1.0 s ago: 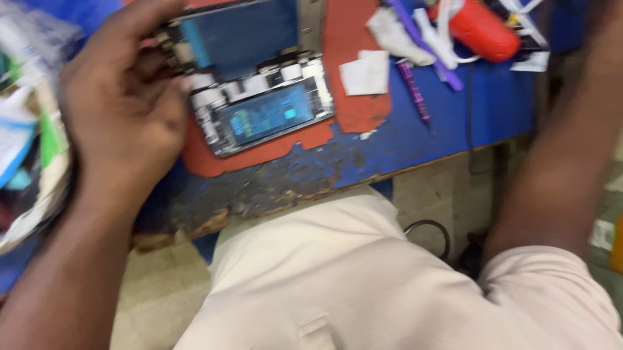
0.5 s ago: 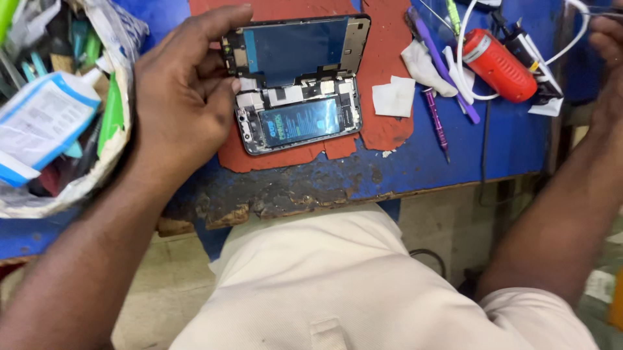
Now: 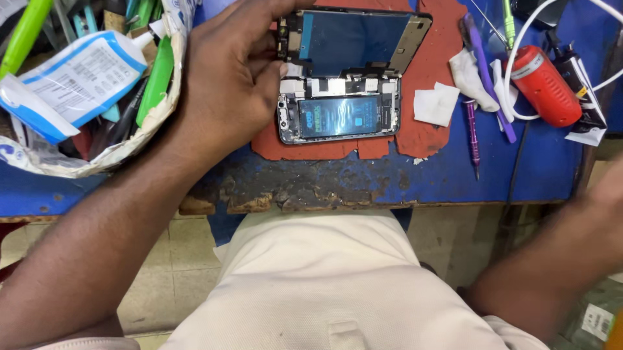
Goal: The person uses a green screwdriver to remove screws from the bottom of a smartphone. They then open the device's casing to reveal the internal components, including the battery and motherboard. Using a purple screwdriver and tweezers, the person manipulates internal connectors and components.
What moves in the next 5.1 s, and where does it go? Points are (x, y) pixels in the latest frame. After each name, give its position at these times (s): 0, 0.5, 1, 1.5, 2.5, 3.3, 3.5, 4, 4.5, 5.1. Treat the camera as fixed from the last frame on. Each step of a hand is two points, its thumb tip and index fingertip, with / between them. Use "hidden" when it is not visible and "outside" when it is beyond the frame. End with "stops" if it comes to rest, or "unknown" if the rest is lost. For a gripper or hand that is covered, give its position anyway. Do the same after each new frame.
silver metal tweezers: (545, 95) (388, 167) (383, 158) (380, 158) (375, 160) (370, 163) (369, 163) (368, 162) (367, 162) (368, 156)
left hand: (280, 64)/(308, 2) (283, 63)/(303, 14) (282, 63)/(296, 35) (278, 65)/(295, 42) (280, 68)/(299, 44) (285, 67)/(300, 46) (284, 69)/(303, 42) (282, 68)/(303, 45) (286, 69)/(301, 50) (285, 66)/(299, 53)
right hand: (567, 110)/(574, 108) (357, 136)/(356, 132) (353, 130)/(351, 123) (349, 131)/(348, 124) (342, 131)/(345, 129) (336, 132)/(341, 132) (334, 132)/(339, 132) (335, 134)/(340, 131) (334, 132)/(337, 131) (338, 128)/(338, 124)

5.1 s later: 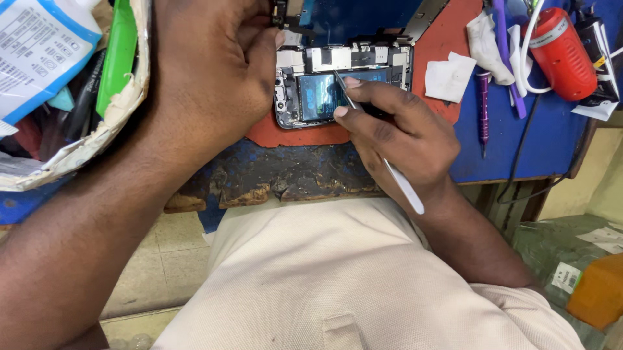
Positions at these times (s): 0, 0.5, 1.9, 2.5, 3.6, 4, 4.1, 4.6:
right hand: (340, 111)/(342, 107) (335, 114)/(337, 109) (331, 117)/(333, 110) (333, 115)/(334, 107) (329, 115)/(329, 107) stops

